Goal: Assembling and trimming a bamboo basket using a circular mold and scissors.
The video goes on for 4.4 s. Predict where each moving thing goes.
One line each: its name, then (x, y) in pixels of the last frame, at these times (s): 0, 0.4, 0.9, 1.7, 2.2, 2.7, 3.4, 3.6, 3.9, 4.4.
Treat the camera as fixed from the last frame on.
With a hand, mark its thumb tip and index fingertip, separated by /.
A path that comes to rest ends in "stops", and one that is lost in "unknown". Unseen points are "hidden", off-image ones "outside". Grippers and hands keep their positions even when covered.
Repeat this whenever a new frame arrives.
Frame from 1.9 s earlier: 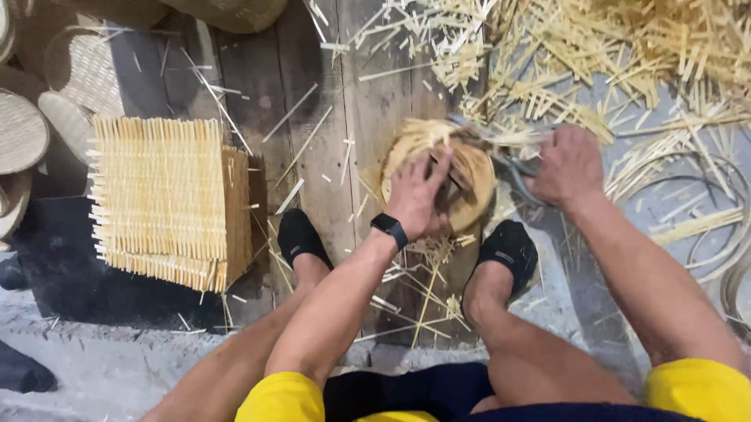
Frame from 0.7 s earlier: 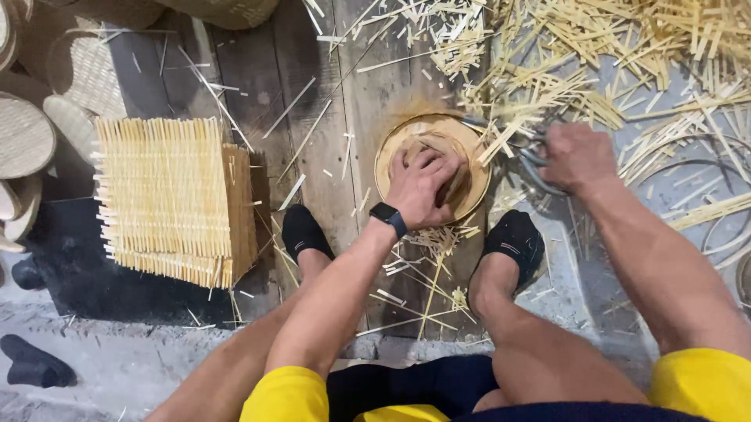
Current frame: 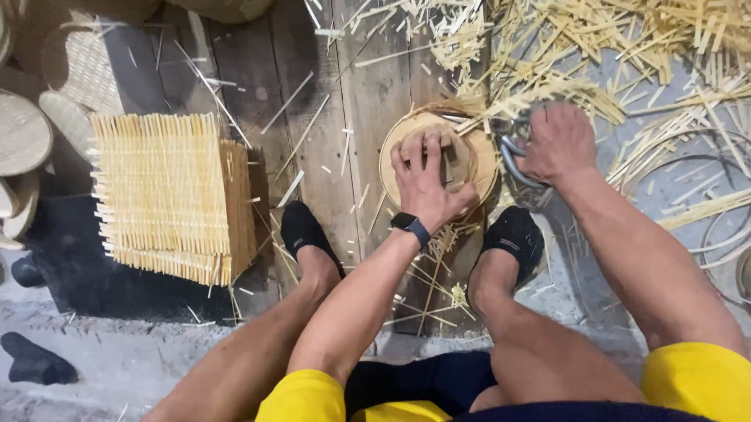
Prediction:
large metal scissors: (502, 131) (503, 133) (527, 135) (615, 119) stops
round wooden mold with handle: (440, 164) (443, 165) (433, 171) (444, 172) (442, 183) (445, 170) (457, 174) (455, 167) (434, 152) (552, 127)
round woven bamboo basket: (439, 164) (443, 165) (432, 171) (444, 172) (442, 183) (445, 170) (445, 162) (446, 156) (428, 146) (414, 153)
left hand: (468, 186)/(436, 133) (457, 211)/(461, 143) (437, 218)/(464, 162) (446, 119)/(438, 117) (396, 176)/(393, 168) (419, 208)/(419, 195) (418, 172)/(417, 154) (412, 155)/(413, 137) (368, 142)/(381, 146) (353, 127)/(358, 140)
right hand: (515, 150)/(544, 117) (525, 153)/(548, 127) (534, 151)/(557, 136) (490, 157)/(494, 159) (492, 194)/(491, 197) (487, 194)/(483, 193) (440, 196)/(494, 146) (442, 188)/(491, 143) (415, 168)/(463, 125) (555, 138)/(602, 111)

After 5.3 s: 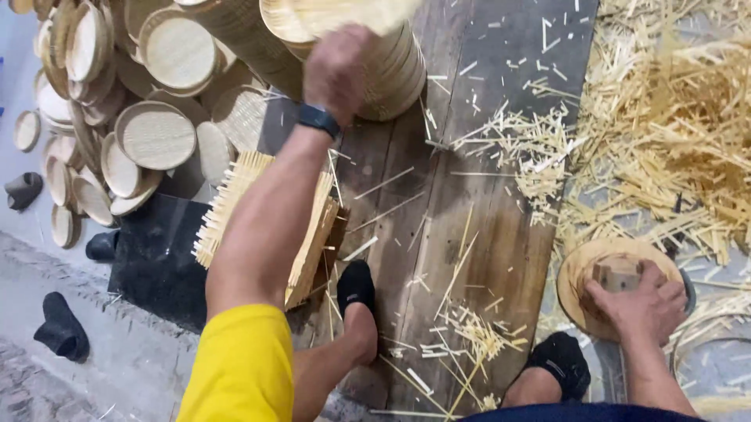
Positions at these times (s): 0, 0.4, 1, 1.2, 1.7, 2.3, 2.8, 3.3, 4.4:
round wooden mold with handle: (620, 287) (623, 284) (574, 261) (518, 257) (491, 242) hidden hidden hidden hidden
round woven bamboo basket: (340, 12) (306, 7) (318, 31) (318, 31) hidden hidden hidden hidden hidden
woven bamboo mat for a basket: (241, 211) (241, 211) (241, 211) (241, 211) (274, 209) (496, 243) (499, 235) stops
thin bamboo hoop: (724, 348) (724, 348) (724, 348) (724, 348) (724, 348) (724, 348) (724, 348) outside outside
left hand: (355, 41)/(371, 33) (322, 48)/(323, 32) (443, 182)/(442, 163) (465, 238)/(464, 228) (322, 235)/(297, 219) (471, 303)/(481, 292) (441, 239)/(432, 234) (437, 225)/(409, 205) (540, 222)/(526, 287)
right hand: (588, 286)/(646, 268) (592, 284)/(647, 267) (595, 271)/(592, 240) (574, 256)/(551, 251) (548, 273)/(536, 279) (542, 270)/(552, 270) (557, 266)/(568, 261) (723, 406)/(733, 407) (527, 306)/(527, 296)

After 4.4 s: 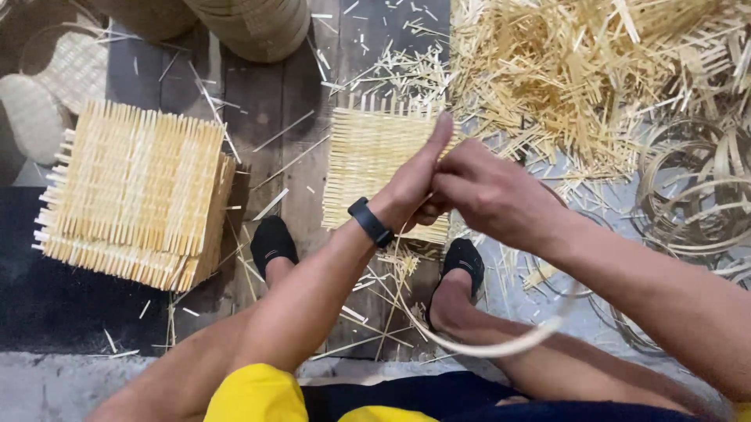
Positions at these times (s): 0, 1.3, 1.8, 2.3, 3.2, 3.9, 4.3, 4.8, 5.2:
large metal scissors: (512, 154) (512, 154) (512, 154) (512, 154) (512, 154) (512, 154) (512, 154) (512, 154) (494, 167)
woven bamboo mat for a basket: (381, 162) (381, 162) (381, 162) (381, 162) (381, 162) (408, 150) (391, 176) (405, 152) (393, 170)
thin bamboo hoop: (487, 258) (420, 169) (394, 165) (392, 163) (389, 169) (403, 159) (391, 175) (405, 154) (395, 171)
left hand: (437, 118)/(433, 184) (340, 127)/(358, 143) (342, 162)/(338, 157) (338, 164)/(331, 159) (337, 166)/(333, 166) (386, 115)/(386, 120) (382, 123)/(381, 129) (406, 134)/(400, 110) (372, 233)/(383, 210)
right hand: (440, 196)/(440, 186) (494, 127)/(469, 143) (442, 164)/(446, 158) (439, 157)/(441, 153) (439, 164)/(442, 160) (371, 216)/(373, 178) (402, 130)/(401, 132) (533, 134)/(535, 137) (491, 197)/(504, 190)

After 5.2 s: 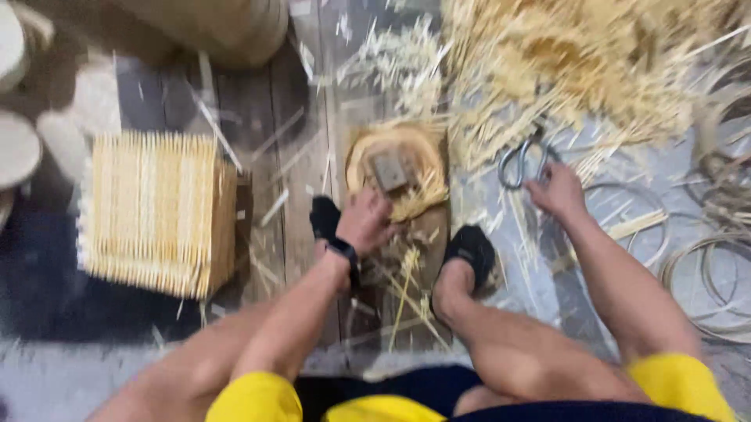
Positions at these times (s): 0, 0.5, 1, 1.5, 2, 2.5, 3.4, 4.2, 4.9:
large metal scissors: (534, 147) (534, 197) (470, 178) (474, 165) (477, 173) (477, 159) (457, 157) (462, 166) (475, 161)
round wooden mold with handle: (394, 168) (406, 171) (414, 175) (421, 182) (411, 180) (417, 176) (411, 179) (412, 185) (413, 176)
woven bamboo mat for a basket: (397, 168) (403, 168) (414, 177) (421, 183) (409, 180) (413, 174) (410, 175) (411, 183) (413, 176)
thin bamboo hoop: (397, 170) (403, 171) (414, 177) (421, 183) (408, 180) (415, 176) (409, 178) (411, 183) (412, 176)
left hand: (384, 232)/(393, 209) (421, 194)/(378, 133) (430, 202)/(401, 145) (418, 215)/(418, 152) (423, 226)/(418, 147) (410, 209)/(403, 145) (423, 202)/(394, 151) (400, 221)/(427, 161) (411, 208)/(429, 155)
right hand: (526, 183)/(543, 174) (519, 211)/(517, 209) (482, 199)/(509, 183) (484, 177)/(505, 165) (498, 186)/(504, 168) (491, 171)/(505, 164) (468, 179)/(490, 151) (472, 177)/(497, 163) (490, 174)/(506, 163)

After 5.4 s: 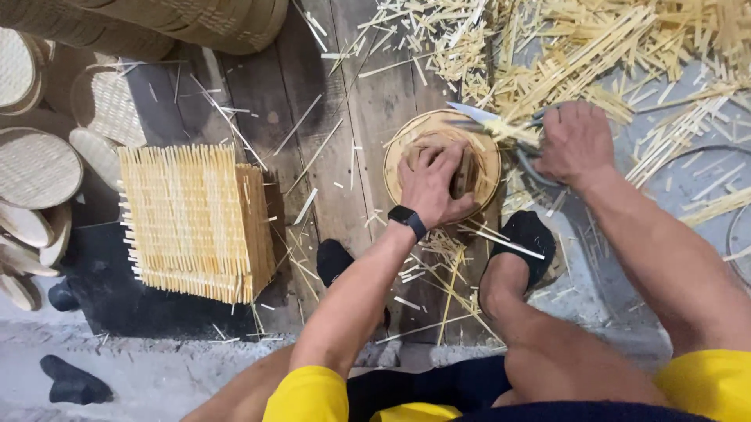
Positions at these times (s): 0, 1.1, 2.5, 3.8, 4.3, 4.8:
large metal scissors: (514, 132) (566, 127) stops
round wooden mold with handle: (442, 166) (446, 182) (437, 178) (578, 149) (577, 145) (591, 147)
woven bamboo mat for a basket: (442, 166) (448, 180) (437, 180) (396, 166) (315, 4) outside
thin bamboo hoop: (442, 166) (448, 180) (437, 180) (396, 166) (315, 4) outside
left hand: (470, 200)/(463, 142) (457, 127)/(452, 121) (409, 208)/(414, 208) (442, 189)/(417, 158) (299, 105)/(310, 81) (75, 20)/outside
right hand: (532, 152)/(555, 125) (489, 172)/(496, 172) (486, 199)/(483, 201) (556, 158)/(618, 137) (552, 153)/(615, 130) (567, 159)/(632, 142)

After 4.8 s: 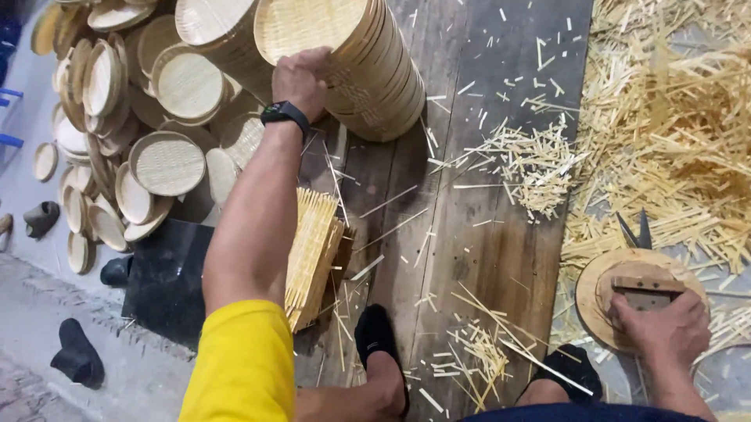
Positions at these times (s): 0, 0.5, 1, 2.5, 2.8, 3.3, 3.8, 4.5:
round wooden mold with handle: (641, 299) (645, 294) (623, 276) (516, 254) (516, 254) hidden hidden hidden
square woven bamboo mat: (303, 240) (303, 240) (303, 240) (304, 228) (304, 229) (510, 248) (522, 259) (522, 249)
left hand: (313, 76)/(329, 46) (322, 77)/(329, 44) (377, 95)/(371, 62) (337, 253)/(322, 239) (340, 263)/(316, 231) (465, 304)/(501, 297) (459, 250)/(450, 243) (507, 285)/(531, 267)
right hand: (617, 301)/(680, 307) (622, 296)/(685, 301) (633, 280)/(653, 281) (591, 298)/(574, 300) (587, 297)/(571, 299) (616, 282)/(586, 274) (565, 271)/(588, 262) (605, 276)/(620, 271)

